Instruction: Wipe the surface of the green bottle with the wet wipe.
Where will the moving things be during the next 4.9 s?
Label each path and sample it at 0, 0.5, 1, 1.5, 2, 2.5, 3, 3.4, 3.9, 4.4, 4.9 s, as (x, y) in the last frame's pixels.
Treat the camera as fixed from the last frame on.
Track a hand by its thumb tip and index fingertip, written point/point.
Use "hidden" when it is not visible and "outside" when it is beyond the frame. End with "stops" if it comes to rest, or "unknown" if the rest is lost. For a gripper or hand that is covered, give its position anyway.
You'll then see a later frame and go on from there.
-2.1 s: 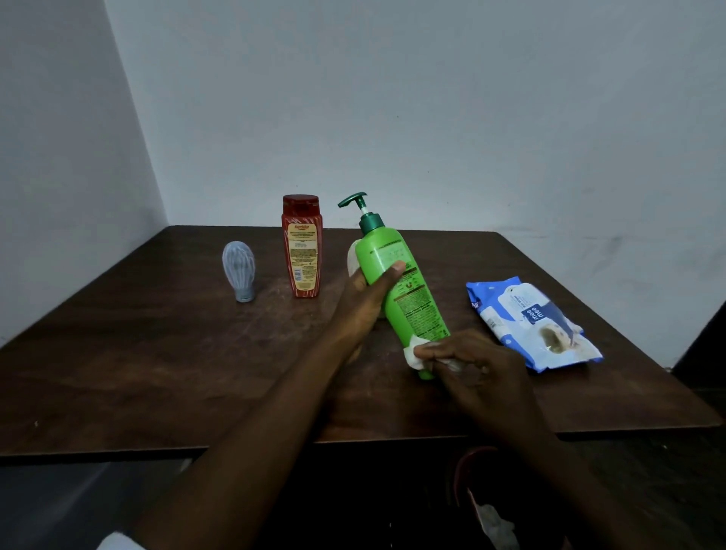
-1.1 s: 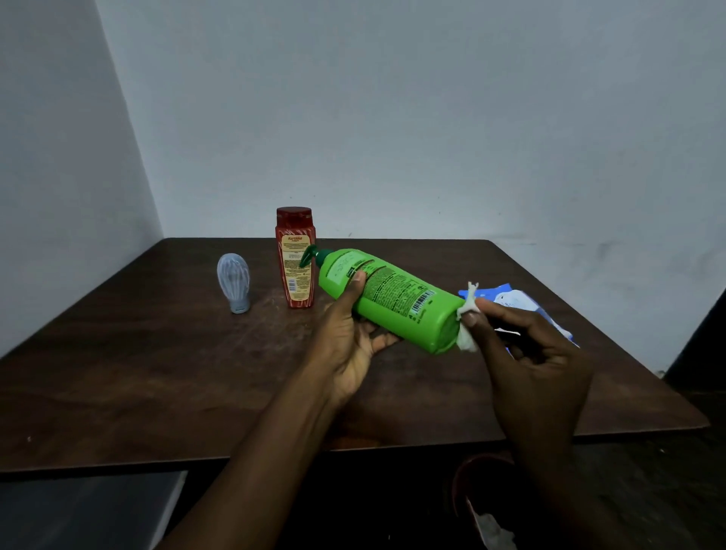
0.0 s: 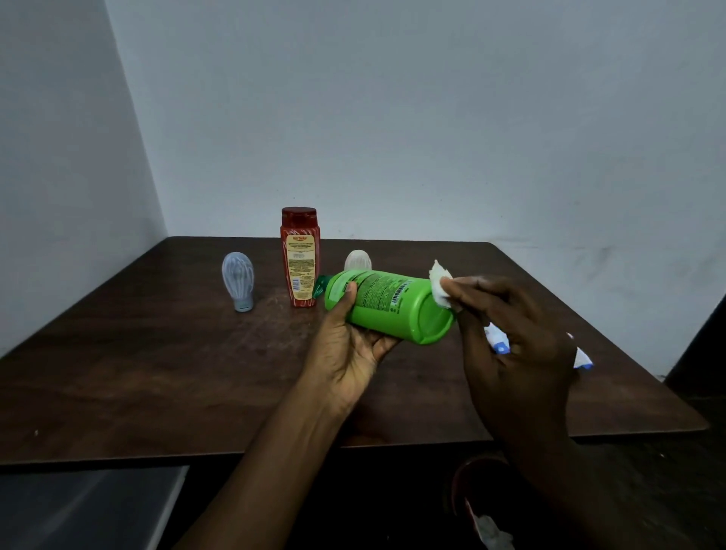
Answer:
green pump bottle: (383, 304) (381, 305) (377, 310) (383, 313) (381, 316) (384, 317) (387, 319) (384, 317) (378, 318) (386, 317) (379, 325)
white wet wipe: (440, 285) (427, 328) (432, 330) (406, 285) (406, 250) (392, 252) (424, 258) (401, 257) (366, 260) (383, 264) (384, 274)
left hand: (360, 285)/(376, 280) (355, 288)/(373, 286) (362, 288)/(377, 283) (380, 299)/(389, 287) (378, 306)/(386, 286) (381, 311)/(386, 283) (383, 322)/(387, 288) (389, 326)/(383, 290) (395, 321)/(382, 292) (402, 319)/(383, 291) (396, 327)/(385, 296)
right hand: (463, 306)/(456, 280) (447, 343)/(437, 329) (446, 340)/(434, 331) (413, 295)/(412, 283) (414, 252)/(412, 242) (410, 256)/(403, 247) (426, 245)/(414, 242) (418, 273)/(417, 253) (384, 260)/(374, 239) (401, 273)/(390, 247) (375, 277)/(356, 250)

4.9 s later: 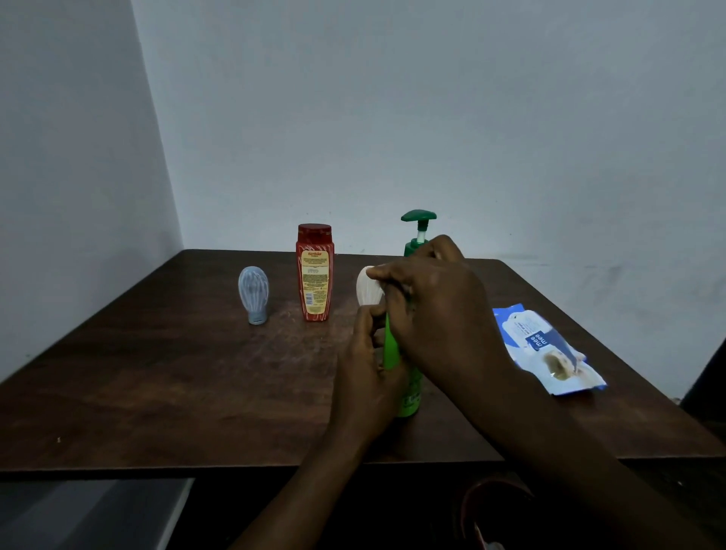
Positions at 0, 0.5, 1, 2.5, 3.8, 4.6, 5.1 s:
green pump bottle: (394, 342) (408, 338) (417, 334) (431, 329) (432, 331) (433, 329) (424, 328)
white wet wipe: (401, 293) (401, 303) (414, 278) (447, 253) (458, 246) (448, 239) (419, 249)
left hand: (411, 345)/(400, 314) (392, 296)/(403, 292) (412, 321)/(404, 303) (440, 320)/(424, 288) (439, 319)/(423, 287) (441, 319)/(424, 287) (435, 315)/(420, 285)
right hand: (391, 296)/(373, 269) (411, 299)/(398, 280) (426, 268)/(418, 254) (463, 265)/(463, 252) (464, 252)/(451, 242) (462, 249)/(446, 241) (433, 260)/(423, 247)

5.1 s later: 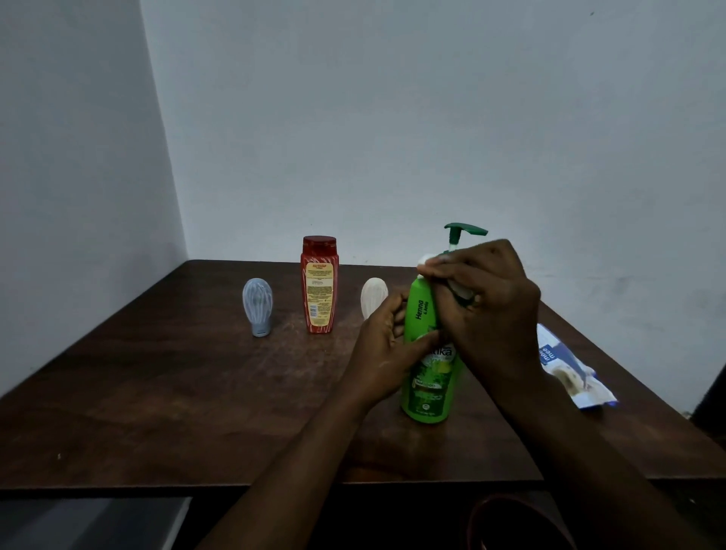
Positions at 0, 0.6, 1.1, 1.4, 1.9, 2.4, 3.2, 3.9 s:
white wet wipe: (427, 263) (457, 244) (452, 249) (445, 234) (497, 200) (438, 229) (439, 227) (426, 264)
left hand: (442, 329)/(427, 299) (447, 332)/(430, 300) (449, 333)/(430, 302) (448, 333)/(430, 299) (448, 333)/(431, 300) (448, 334)/(431, 302) (438, 340)/(423, 303) (438, 357)/(420, 321)
right hand: (441, 274)/(431, 261) (470, 248)/(473, 238) (471, 266)/(467, 249) (465, 251)/(464, 240) (517, 208)/(512, 187) (455, 217)/(437, 213) (457, 224)/(441, 217) (445, 249)/(423, 253)

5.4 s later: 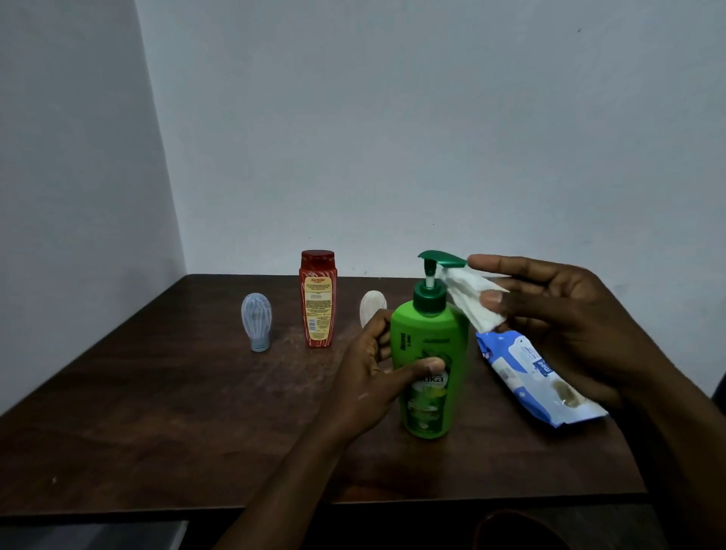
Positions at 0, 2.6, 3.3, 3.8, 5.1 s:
green pump bottle: (429, 365) (416, 341) (418, 342) (422, 345) (432, 309)
white wet wipe: (473, 296) (410, 418) (432, 300) (438, 366) (440, 347)
left hand: (435, 363)/(420, 321) (388, 312)/(423, 320) (392, 307)/(416, 309) (393, 317)/(410, 312) (411, 337)/(414, 327)
right hand: (494, 301)/(470, 265) (421, 431)/(408, 426) (437, 304)/(433, 295) (440, 371)/(438, 359) (434, 354)/(445, 330)

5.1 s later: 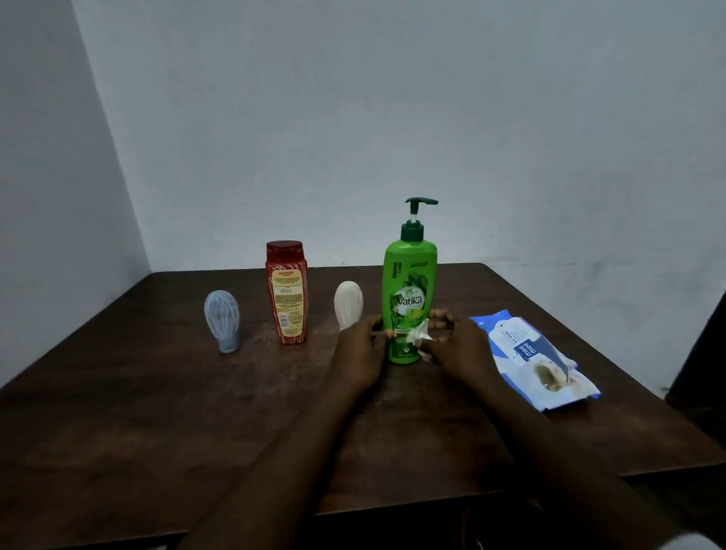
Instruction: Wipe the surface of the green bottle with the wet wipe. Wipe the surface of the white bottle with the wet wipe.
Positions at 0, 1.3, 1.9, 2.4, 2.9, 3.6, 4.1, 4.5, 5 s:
green pump bottle: (408, 297) (407, 280) stops
white wet wipe: (420, 336) (419, 307) (380, 320) (373, 315) (368, 302) (360, 317) (373, 315) (335, 340) (372, 310)
small white ribbed bottle: (348, 305) (348, 305) (349, 307) (353, 315) (359, 325) (355, 337) (357, 341) (354, 324) (351, 332)
left hand: (389, 328)/(392, 317) (373, 322)/(379, 309) (368, 335)/(339, 310) (353, 345)/(343, 333) (357, 351)/(349, 334) (353, 355)/(349, 338) (349, 363)/(344, 345) (344, 359)/(338, 341) (341, 358)/(338, 339)
right hand: (414, 343)/(424, 317) (419, 317)/(427, 304) (385, 329)/(386, 318) (378, 320)/(378, 304) (382, 313)/(373, 296) (372, 329)/(357, 316) (380, 320)/(374, 307) (347, 350)/(338, 333) (382, 321)/(374, 301)

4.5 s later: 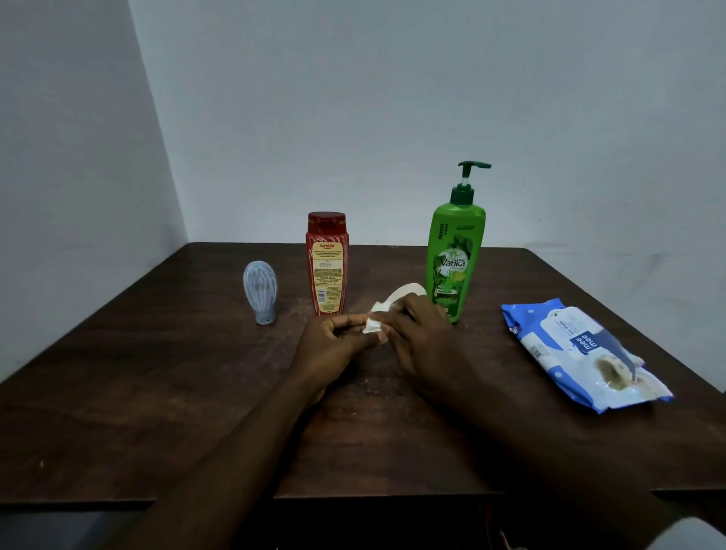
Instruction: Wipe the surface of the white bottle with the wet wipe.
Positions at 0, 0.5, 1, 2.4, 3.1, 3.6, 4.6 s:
white wet wipe: (375, 318) (416, 288) (398, 301) (429, 290) (376, 309) (385, 301) (435, 318)
small white ribbed bottle: (398, 301) (395, 310) (387, 297) (405, 312) (395, 302) (383, 314) (401, 309)
left hand: (385, 338)/(379, 318) (382, 336)/(378, 316) (377, 326)/(371, 310) (396, 343)/(384, 318) (383, 332)/(367, 307) (384, 330)/(371, 308) (388, 329)/(385, 301)
right hand: (389, 328)/(379, 310) (426, 300)/(418, 279) (409, 311)/(405, 290) (438, 292)/(436, 276) (386, 326)/(379, 307) (403, 316)/(394, 296) (427, 304)/(427, 299)

